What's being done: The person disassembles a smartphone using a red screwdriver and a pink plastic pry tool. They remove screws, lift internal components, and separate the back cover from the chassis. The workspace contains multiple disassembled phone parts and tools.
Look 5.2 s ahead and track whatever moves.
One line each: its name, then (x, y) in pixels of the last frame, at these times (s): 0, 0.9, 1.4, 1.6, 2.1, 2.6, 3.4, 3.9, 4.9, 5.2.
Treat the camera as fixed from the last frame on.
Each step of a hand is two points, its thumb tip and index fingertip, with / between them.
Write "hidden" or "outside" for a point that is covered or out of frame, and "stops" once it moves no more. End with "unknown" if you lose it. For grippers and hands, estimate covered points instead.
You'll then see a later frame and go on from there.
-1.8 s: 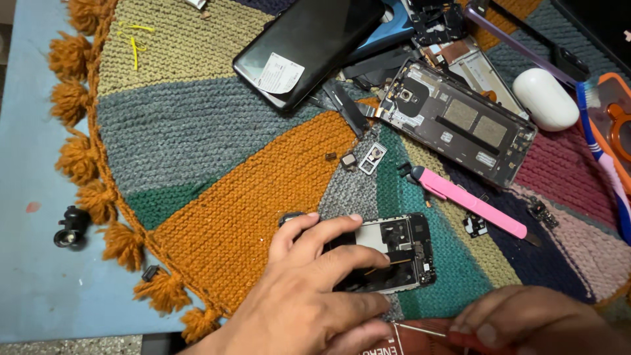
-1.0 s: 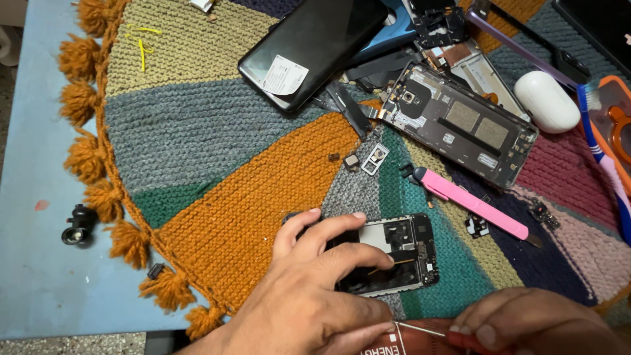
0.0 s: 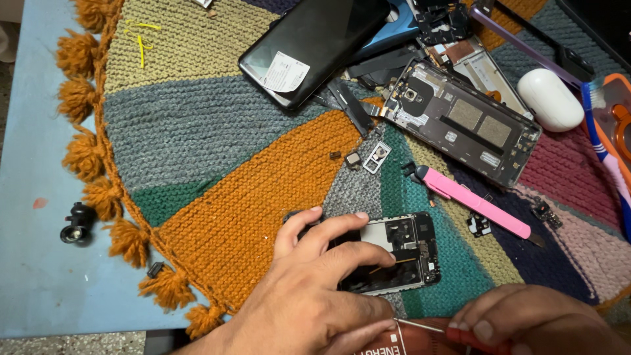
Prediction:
red screwdriver: (467, 338) (531, 309) (527, 306) (525, 304) (512, 310) (494, 297) (468, 283) (472, 287) (480, 292) (479, 298)
left hand: (382, 340)/(379, 327) (383, 313)/(385, 282) (385, 311)/(387, 281) (385, 312)/(386, 282) (384, 311)/(386, 282) (386, 310)/(386, 281) (388, 310)/(385, 280) (388, 308)/(387, 277) (385, 305)/(370, 282) (383, 302)/(367, 274)
right hand: (516, 347)/(499, 336) (558, 306)/(543, 296) (551, 303)/(536, 296) (550, 304)/(538, 295) (546, 319)/(523, 307) (498, 323)/(497, 305) (498, 315)/(503, 290) (475, 322)/(477, 302) (468, 328)/(456, 311) (503, 343)/(487, 322)

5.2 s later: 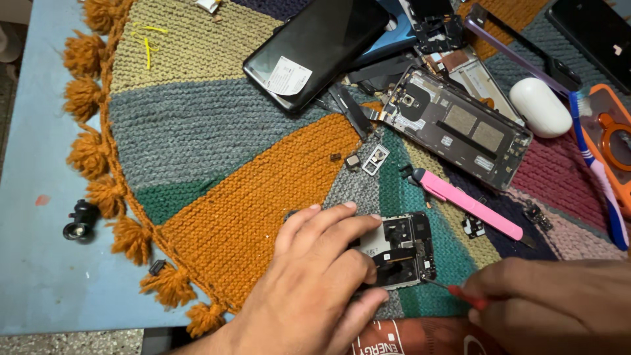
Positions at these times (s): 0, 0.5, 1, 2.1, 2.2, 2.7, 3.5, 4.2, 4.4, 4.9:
red screwdriver: (473, 300) (460, 289) (499, 256) (421, 273) (423, 274) (442, 260) (501, 243) (423, 190) (380, 165) (424, 166)
black and silver loudspeaker module: hidden hidden (308, 220) (308, 220) (308, 220) (308, 220) (293, 214) (289, 193) stops
small square earpiece speaker: (352, 161) (352, 161) (352, 161) (352, 161) (352, 161) (352, 161) (352, 161) (352, 161) (353, 161) (346, 192)
left hand: (379, 303)/(364, 275) (353, 297)/(344, 256) (293, 294)/(295, 270) (329, 297)/(327, 275) (311, 289)/(308, 265) (289, 244)/(288, 204) (280, 227)/(276, 210) (291, 248)/(277, 222) (313, 294)/(301, 224) (316, 292)/(315, 199)
right hand: (496, 344)/(481, 324) (499, 314)/(487, 290) (490, 268)/(480, 204) (416, 286)/(402, 254) (413, 286)/(400, 250) (423, 287)/(410, 235) (450, 262)/(455, 204) (415, 204)/(395, 176) (377, 178)/(360, 151) (396, 184)/(395, 161)

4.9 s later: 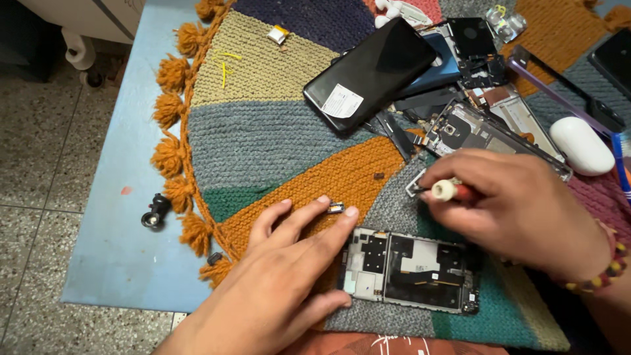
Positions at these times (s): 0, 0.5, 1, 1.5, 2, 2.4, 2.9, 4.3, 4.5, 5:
red screwdriver: (458, 192) (436, 252) (433, 251) (451, 225) (462, 207) (469, 201) (472, 199) (410, 288) stops
small square earpiece speaker: (387, 210) (380, 247) (376, 259) (395, 247) (425, 246) (439, 243) (421, 232) (367, 259) stops
left hand: (345, 304)/(352, 214) (367, 275)/(372, 240) (360, 273)/(365, 254) (348, 255)/(355, 237) (350, 253)/(356, 228) (353, 258)/(357, 229) (349, 254)/(352, 226) (355, 253)/(363, 228) stops
right hand: (429, 207)/(429, 185) (397, 264)/(390, 242) (393, 268)/(386, 256) (407, 251)/(397, 245) (433, 237)/(422, 248) (449, 229)/(431, 231) (437, 233)/(426, 222) (403, 288)/(377, 262) (403, 288)/(381, 264) (409, 291)/(375, 265)

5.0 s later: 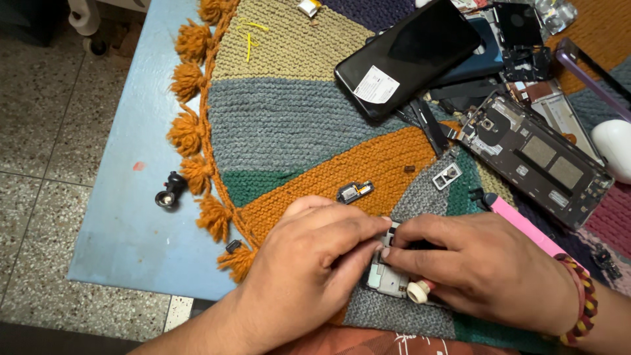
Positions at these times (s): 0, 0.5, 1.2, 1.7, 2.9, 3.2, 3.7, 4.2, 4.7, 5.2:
red screwdriver: (424, 289) (440, 298) (506, 279) (571, 233) outside (593, 334) (625, 284) (589, 215) stops
gray phone back cover: (534, 161) (534, 161) (534, 161) (534, 161) (527, 194) (445, 266) (441, 264) (434, 261) stops
pink pry tool: (532, 233) (532, 233) (532, 233) (532, 233) (532, 233) (532, 233) (532, 233) (535, 233) (601, 298) (467, 321)
left hand: (374, 250)/(385, 225) (355, 237)/(368, 211) (353, 266)/(368, 246) (377, 304)/(375, 278) (373, 292)/(372, 270) (378, 308)/(354, 266) (370, 305)/(370, 208) (366, 309)/(368, 208) (372, 311)/(374, 197) (365, 314)/(373, 195)
right hand: (421, 287)/(389, 260) (437, 292)/(397, 263) (461, 264)/(439, 233) (546, 244)/(534, 206) (530, 258)/(580, 191) (488, 318)/(503, 257) (546, 280)/(575, 233) (530, 273)/(539, 247) (555, 263)/(566, 237) (497, 333)/(479, 305)

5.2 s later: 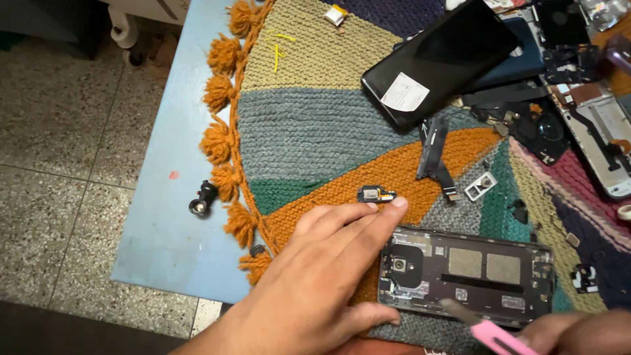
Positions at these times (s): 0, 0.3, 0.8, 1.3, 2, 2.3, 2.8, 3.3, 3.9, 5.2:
red screwdriver: (625, 214) (625, 214) (625, 214) (625, 214) (625, 214) (625, 214) (625, 214) outside outside (499, 330)
phone chassis with flex cable: hidden hidden hidden hidden hidden hidden (470, 300) (512, 201) stops
gray phone back cover: (466, 275) (466, 275) (466, 275) (466, 275) (466, 275) (471, 279) (460, 248) (462, 286) (480, 266) (480, 266)
pink pry tool: (501, 337) (442, 330) (433, 330) (476, 325) (548, 330) (555, 330) (573, 329) outside outside outside
left hand: (391, 324)/(400, 204) (395, 324)/(401, 203) (395, 324)/(400, 201) (395, 327)/(407, 204) (397, 330)/(409, 205) (400, 325)/(413, 212) (390, 312)/(361, 184) (394, 332)/(395, 220) (397, 325)/(410, 219) (415, 319)/(417, 207)
right hand: (535, 351)/(513, 319) outside/(472, 337) outside/(457, 329) outside/(489, 335) outside/(516, 320) unknown

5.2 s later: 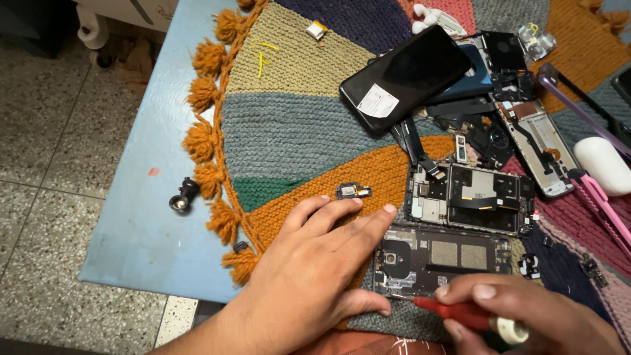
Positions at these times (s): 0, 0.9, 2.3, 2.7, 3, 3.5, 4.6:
red screwdriver: (461, 315) (420, 317) hidden hidden hidden hidden hidden
left hand: (387, 314)/(389, 208) (387, 314)/(389, 208) (377, 310)/(384, 205) (375, 302)/(383, 203) (372, 299)/(382, 204) (378, 305)/(383, 201) (377, 307)/(383, 204)
right hand: (457, 327)/(480, 280) outside/(434, 334) outside/(421, 325) outside/(421, 333) (412, 344)/(409, 296) (433, 349)/(424, 306) (447, 354)/(437, 305)

